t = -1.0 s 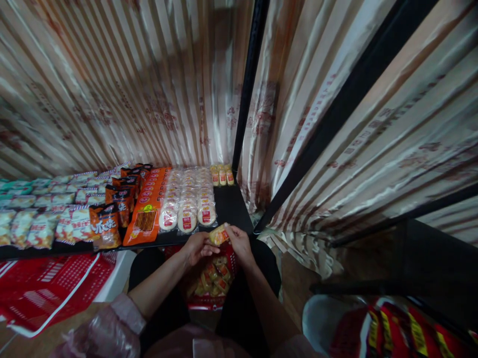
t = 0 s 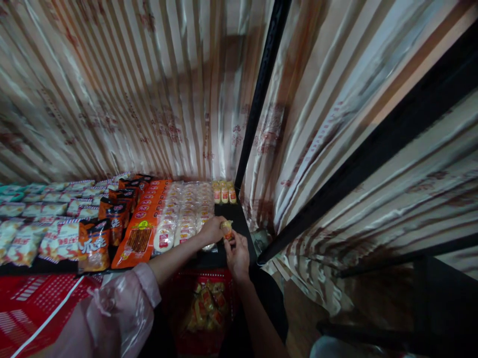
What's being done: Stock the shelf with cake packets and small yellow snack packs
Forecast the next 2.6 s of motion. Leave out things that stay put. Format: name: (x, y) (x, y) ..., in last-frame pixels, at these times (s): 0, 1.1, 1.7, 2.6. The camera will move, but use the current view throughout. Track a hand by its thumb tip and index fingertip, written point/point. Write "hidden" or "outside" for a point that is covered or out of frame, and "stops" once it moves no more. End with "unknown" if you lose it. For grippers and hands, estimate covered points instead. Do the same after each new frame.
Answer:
small yellow snack pack: (227, 231) (223, 199) (219, 197) (218, 198)
left hand: (226, 229)/(229, 227) (221, 215)/(225, 210) (219, 211)/(223, 209) (225, 216)/(229, 213)
right hand: (227, 239)/(231, 229) (223, 210)/(223, 207) (222, 208)/(222, 206) (226, 210)/(223, 206)

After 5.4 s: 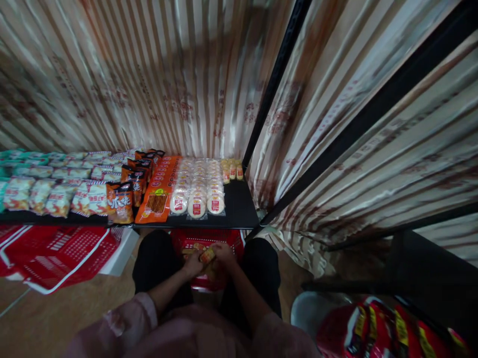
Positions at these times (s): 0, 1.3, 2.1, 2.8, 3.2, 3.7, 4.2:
small yellow snack pack: (207, 257) (220, 242) (233, 211) (237, 193) (238, 187) (239, 183) (241, 174)
left hand: (205, 264)/(208, 255) (219, 247)/(219, 246) (222, 217)/(227, 216) (233, 198)/(235, 197) (238, 193)/(239, 192) unknown
right hand: (214, 247)/(211, 250) (224, 240)/(224, 238) (231, 217)/(234, 211) (237, 199)/(240, 192) (239, 196)/(240, 189) (239, 191)/(240, 185) (241, 183)/(242, 176)

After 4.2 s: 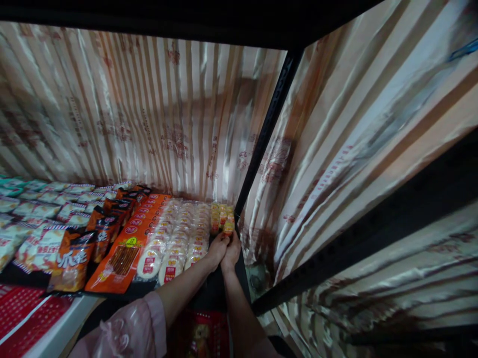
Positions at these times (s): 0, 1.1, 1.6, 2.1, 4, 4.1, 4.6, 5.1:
left hand: (226, 239)/(229, 233) (224, 235)/(226, 231) (229, 244)/(234, 235) (223, 267)/(231, 261) outside outside outside outside

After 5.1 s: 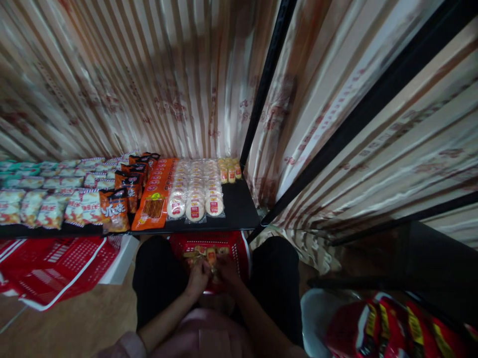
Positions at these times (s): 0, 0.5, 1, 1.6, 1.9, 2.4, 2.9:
small yellow snack pack: (211, 259) (215, 256) (217, 259) (216, 251) (222, 245) (229, 213) (235, 210)
left hand: (206, 264)/(208, 269) (210, 262)/(210, 258) (217, 264)/(212, 249) (217, 258)/(216, 248) (221, 255)/(223, 251) (233, 221)/(229, 222) (232, 216)/(234, 218)
right hand: (212, 262)/(213, 258) (218, 264)/(217, 254) (225, 258)/(218, 255) (222, 249)/(210, 238) (221, 239)/(211, 228) (232, 217)/(234, 205) (238, 219)/(237, 210)

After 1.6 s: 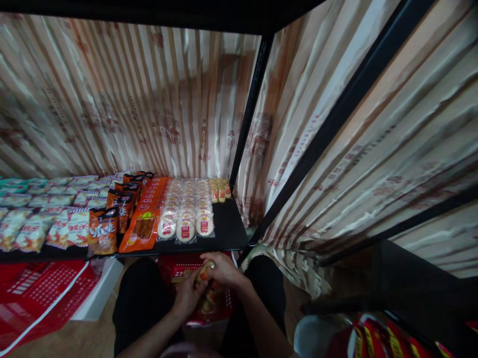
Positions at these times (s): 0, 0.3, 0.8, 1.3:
small yellow snack pack: (205, 272) (211, 265) (218, 231) (224, 228)
left hand: (206, 280)/(205, 269) (210, 276)/(212, 272) (222, 240)/(218, 241) (221, 235)/(223, 237)
right hand: (211, 269)/(199, 257) (210, 259)/(200, 247) (221, 236)/(223, 224) (227, 238)/(227, 229)

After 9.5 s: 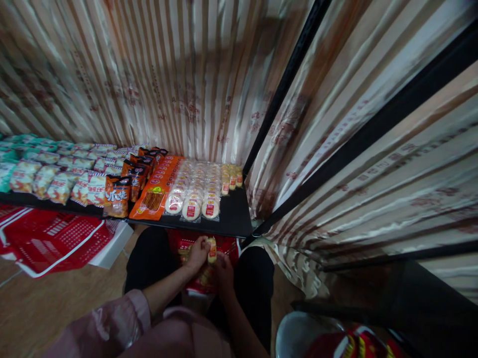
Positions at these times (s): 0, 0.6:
small yellow snack pack: (211, 250) (223, 239)
right hand: (214, 259)/(214, 254) (224, 245)/(224, 244)

